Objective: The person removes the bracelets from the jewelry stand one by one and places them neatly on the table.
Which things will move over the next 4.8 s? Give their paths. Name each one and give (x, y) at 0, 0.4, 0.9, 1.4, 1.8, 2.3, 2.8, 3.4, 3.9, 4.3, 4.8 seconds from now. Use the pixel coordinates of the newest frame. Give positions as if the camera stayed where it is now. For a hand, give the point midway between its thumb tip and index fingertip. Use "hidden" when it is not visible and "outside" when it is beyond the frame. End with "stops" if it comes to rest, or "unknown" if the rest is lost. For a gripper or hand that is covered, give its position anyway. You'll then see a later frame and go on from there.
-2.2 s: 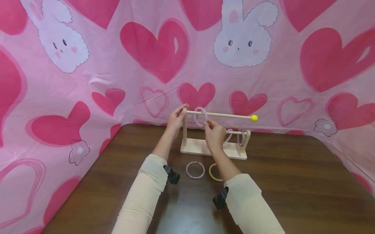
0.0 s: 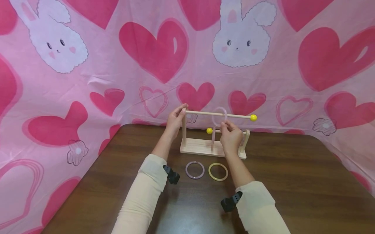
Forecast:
pale lavender bangle: (220, 116) (223, 117) (228, 117) (234, 117) (238, 117) (241, 118) (247, 119) (250, 123) (246, 126) (243, 128) (237, 136)
right hand: (224, 121) (228, 122) (233, 122) (237, 122) (241, 122) (245, 122) (250, 124) (253, 128) (248, 131) (247, 134) (243, 142)

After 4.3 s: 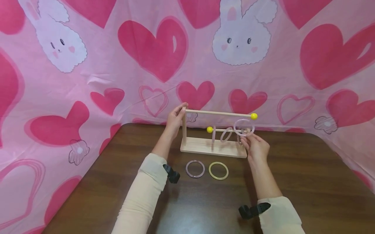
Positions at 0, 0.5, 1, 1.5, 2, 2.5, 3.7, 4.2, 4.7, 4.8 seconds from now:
pale lavender bangle: (244, 127) (238, 135) (229, 145) (231, 159) (238, 167) (243, 170) stops
right hand: (248, 134) (244, 141) (236, 151) (239, 163) (247, 170) (251, 174) (254, 172) (257, 173) (257, 170) (257, 169)

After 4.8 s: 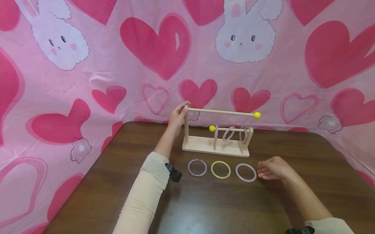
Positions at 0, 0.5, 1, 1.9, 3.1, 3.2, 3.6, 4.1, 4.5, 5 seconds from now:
right hand: (260, 168) (255, 148) (237, 139) (219, 135) (218, 136) (219, 136) (218, 134) (217, 135) (221, 138) (228, 140)

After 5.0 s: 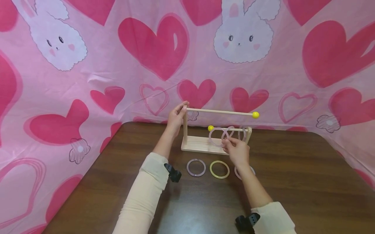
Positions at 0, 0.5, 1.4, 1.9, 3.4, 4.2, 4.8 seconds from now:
translucent pink bangle: (218, 137) (226, 139) (244, 145) (255, 150) (268, 166) (269, 172) (270, 174)
right hand: (227, 140) (234, 141) (254, 148) (265, 152) (280, 168) (281, 176) (283, 177)

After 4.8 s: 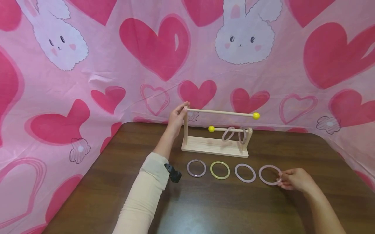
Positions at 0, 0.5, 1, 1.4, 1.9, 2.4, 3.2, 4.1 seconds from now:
right hand: (283, 178) (284, 179) (285, 178) (287, 176) (285, 168) (282, 153) (250, 139) (230, 136)

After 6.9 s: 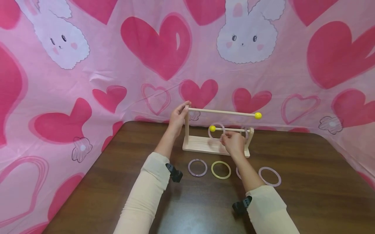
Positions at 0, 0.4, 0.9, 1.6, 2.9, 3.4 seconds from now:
pale pink bangle: (217, 133) (216, 133) (216, 133) (224, 134) (240, 139) (249, 140)
right hand: (223, 135) (223, 135) (224, 136) (233, 137) (251, 142) (260, 143)

